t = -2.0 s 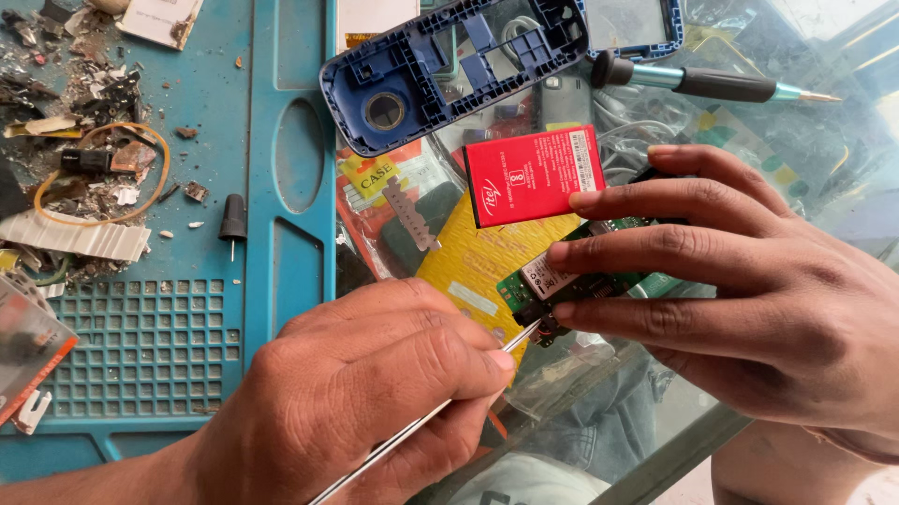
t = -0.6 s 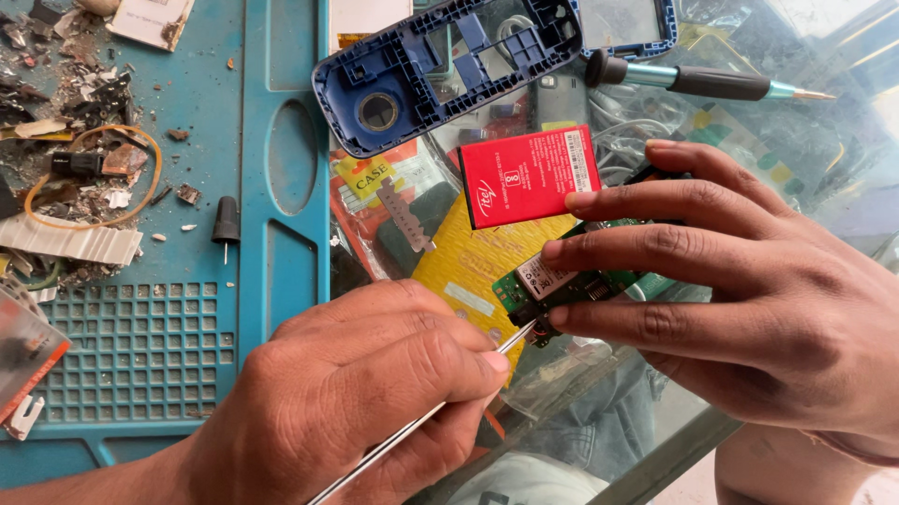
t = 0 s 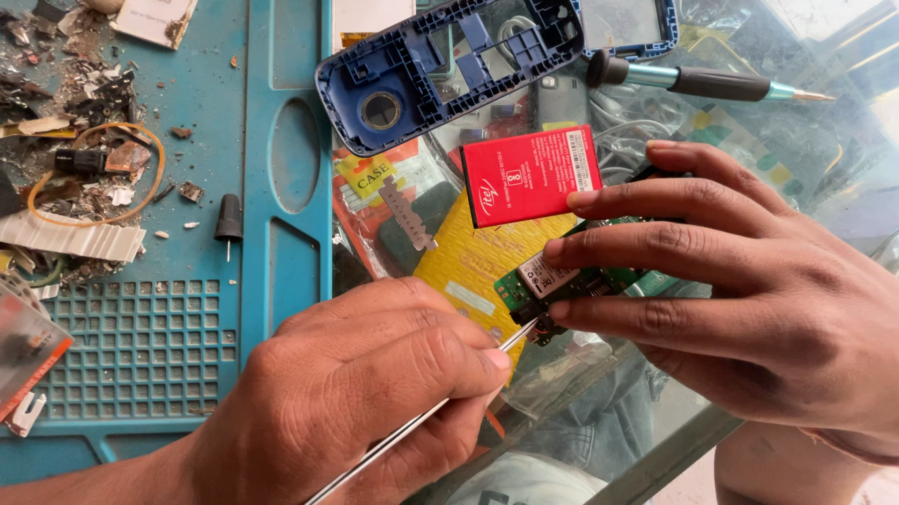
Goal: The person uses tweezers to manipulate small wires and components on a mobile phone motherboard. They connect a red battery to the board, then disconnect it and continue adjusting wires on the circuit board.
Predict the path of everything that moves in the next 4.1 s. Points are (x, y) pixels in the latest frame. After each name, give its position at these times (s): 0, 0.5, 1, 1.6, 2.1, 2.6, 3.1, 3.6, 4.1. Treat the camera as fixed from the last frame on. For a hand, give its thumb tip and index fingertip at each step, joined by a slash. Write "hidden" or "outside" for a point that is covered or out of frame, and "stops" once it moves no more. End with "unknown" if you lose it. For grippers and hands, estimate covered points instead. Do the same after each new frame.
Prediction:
metal tweezers: (421, 417) (424, 422) (443, 430) (494, 385) (506, 372) (500, 369) (497, 373) (423, 393) (403, 239)
left hand: (489, 400)/(493, 367) (486, 394)/(481, 369) (477, 412)/(476, 388) (487, 420)/(493, 394) (483, 415)/(494, 388) (476, 421)/(483, 390) (472, 403)/(479, 393) (495, 392)/(467, 347) (367, 350)/(389, 267)
right hand: (616, 336)/(550, 312) (622, 334)/(552, 312) (615, 337)/(548, 313) (615, 337)/(551, 311) (614, 336)/(552, 314) (611, 339)/(551, 310) (612, 339)/(547, 313) (618, 335)/(555, 298) (665, 266)/(660, 188)

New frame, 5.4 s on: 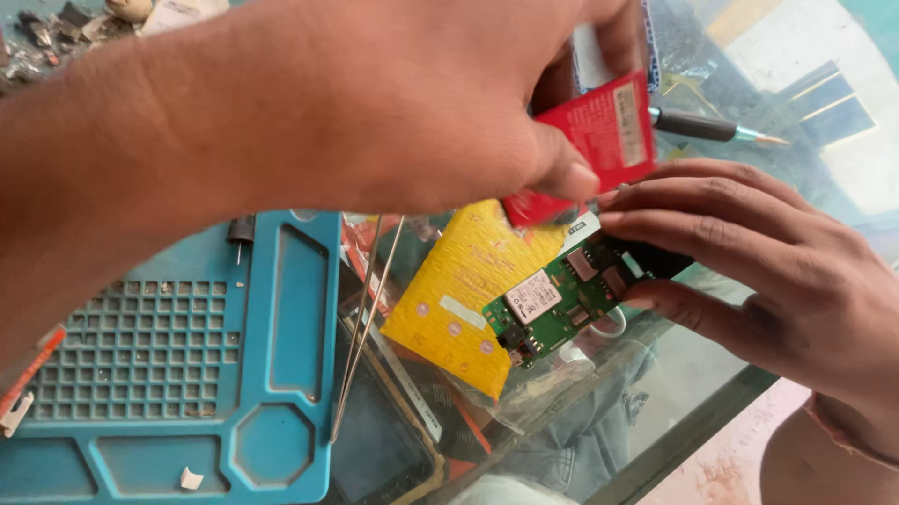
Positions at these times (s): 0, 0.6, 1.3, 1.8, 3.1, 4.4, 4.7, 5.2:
red phone battery: (584, 149) (599, 213) (594, 268) (587, 274) (587, 289) (589, 296) stops
green phone motherboard: (583, 281) (574, 301) (543, 337) (537, 341) stops
left hand: (556, 192)/(586, 98) (617, 202)/(645, 134) (610, 266)/(648, 210) (620, 263)/(625, 228) (623, 264)/(622, 229) (616, 269)/(627, 238) (617, 267)/(623, 243) (622, 272)/(624, 240)
right hand: (632, 306)/(614, 214) (637, 285)/(643, 139) (650, 274)/(660, 137) (646, 272)/(642, 146) (637, 279)/(625, 169) (648, 287)/(622, 174) (649, 285)/(619, 180) (647, 278)/(622, 177)

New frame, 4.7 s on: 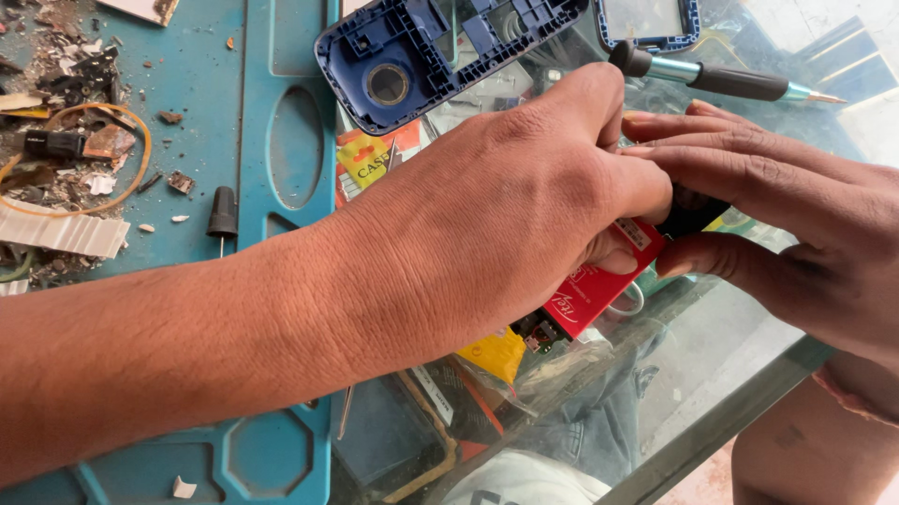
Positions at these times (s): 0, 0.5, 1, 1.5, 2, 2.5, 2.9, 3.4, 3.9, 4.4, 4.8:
red phone battery: (600, 279) (600, 280) (596, 284) (599, 288) (600, 301) (604, 306) (595, 305) (589, 289) stops
green phone motherboard: (545, 331) (543, 330) (541, 332) (541, 334) (542, 341) (687, 216) stops
left hand: (634, 245)/(640, 220) (639, 251)/(641, 216) (636, 254)/(638, 219) (618, 240)/(647, 213) (615, 254)/(629, 239) (572, 430)/(654, 234) (509, 394)/(630, 244) (510, 398)/(637, 252) (521, 402)/(641, 268) (529, 389)/(648, 252) (523, 394)/(640, 255)
right hand: (664, 265)/(633, 153) (663, 257)/(636, 149) (659, 256)/(632, 156) (664, 263)/(636, 154) (658, 263)/(630, 181) (653, 260)/(631, 193) (657, 263)/(627, 192) (644, 277)/(639, 196) (644, 293)/(637, 205) (641, 294)/(644, 207) (633, 295)/(636, 180)

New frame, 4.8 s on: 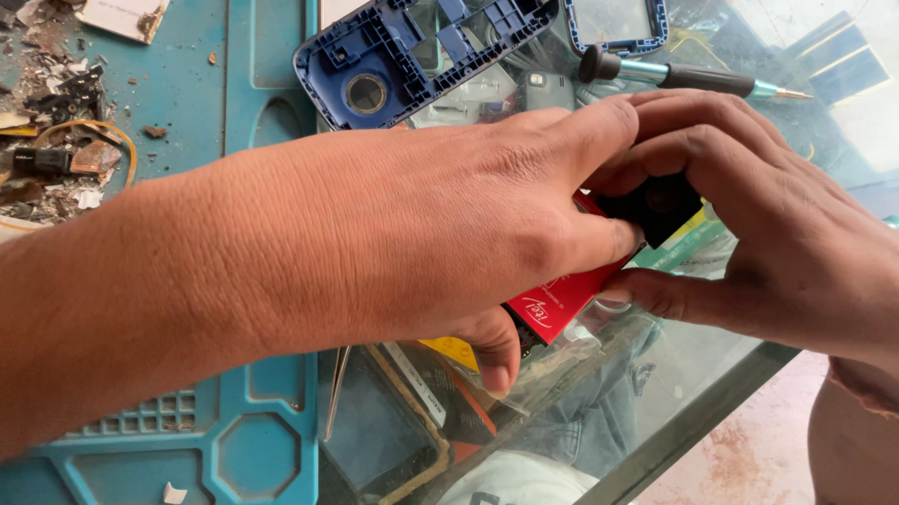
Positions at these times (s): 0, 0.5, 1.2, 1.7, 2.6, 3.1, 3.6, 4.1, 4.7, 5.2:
red phone battery: (570, 286) (568, 303) (566, 306) (567, 309) (568, 304) (576, 296) (573, 290) (568, 296) (564, 305) (586, 286)
green phone motherboard: (657, 210) (658, 215) (663, 221) (664, 222) (661, 224) (630, 217) (629, 216) (657, 242) (663, 251) (646, 247)
left hand: (505, 394)/(613, 254) (480, 385)/(619, 253) (480, 380)/(620, 266) (481, 368)/(625, 273) (480, 387)/(619, 281) (481, 375)/(608, 278) (484, 373)/(609, 283) (470, 378)/(625, 285) (466, 383)/(624, 290) (506, 343)/(494, 311)
right hand: (612, 293)/(609, 180) (609, 307)/(591, 184) (620, 312)/(592, 183) (616, 316)/(591, 193) (606, 313)/(594, 198) (551, 320)/(580, 179) (552, 316)/(586, 197) (602, 332)/(562, 205) (620, 312)/(603, 254) (624, 311)/(602, 280)

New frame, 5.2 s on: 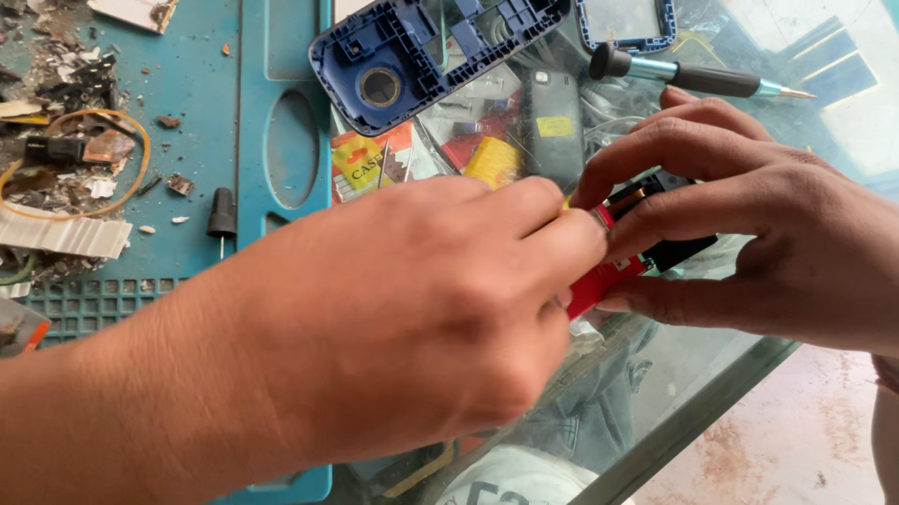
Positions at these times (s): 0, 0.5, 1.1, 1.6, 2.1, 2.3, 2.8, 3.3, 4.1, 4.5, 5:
red phone battery: (593, 281) (570, 266) (562, 267) (556, 268) (558, 261) (572, 254) (581, 240) (590, 210) (589, 223) stops
green phone motherboard: (655, 241) (634, 209) (657, 219) (667, 188) (598, 278) (600, 264) (661, 246) (689, 206) (685, 216) (669, 204) (675, 207)
left hand: (512, 336)/(501, 303) (518, 363)/(496, 303) (481, 371)/(511, 277) (506, 351)/(503, 296) (524, 298)/(522, 285) (533, 300)/(520, 295) (516, 293)/(494, 288) (556, 291)/(537, 282) (570, 297)/(548, 290) (579, 303)/(544, 300) (577, 306)/(538, 306)
right hand: (629, 306)/(607, 275) (620, 300)/(570, 261) (611, 293)/(556, 251) (601, 290)/(563, 248) (622, 304)/(565, 235) (622, 293)/(593, 207) (843, 285)/(836, 38) (675, 313)/(614, 261) (660, 308)/(606, 249) (657, 302)/(594, 245) (667, 309)/(603, 245)

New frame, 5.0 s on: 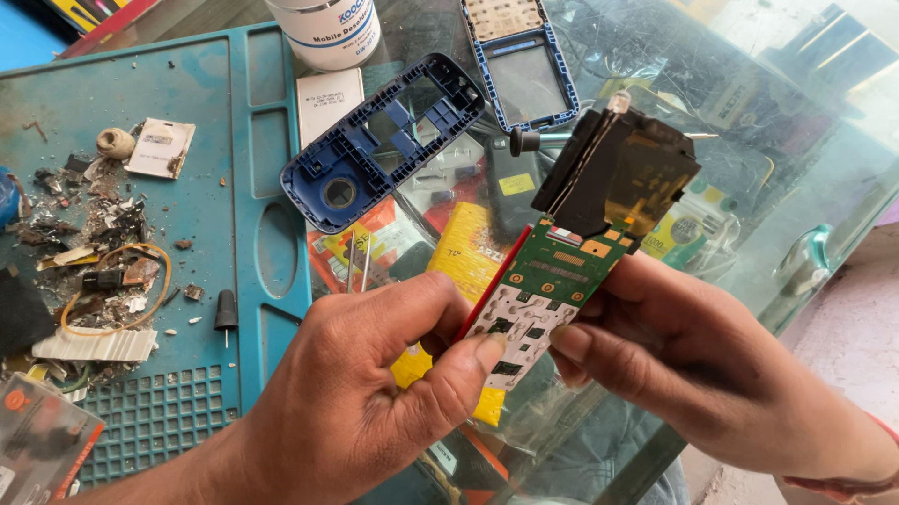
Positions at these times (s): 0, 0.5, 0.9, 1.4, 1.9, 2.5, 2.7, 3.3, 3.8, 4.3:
right hand: (586, 347)/(533, 294) (586, 357)/(534, 277) (585, 355)/(534, 279) (590, 351)/(538, 284) (590, 353)/(540, 281) (590, 355)/(539, 278) stops

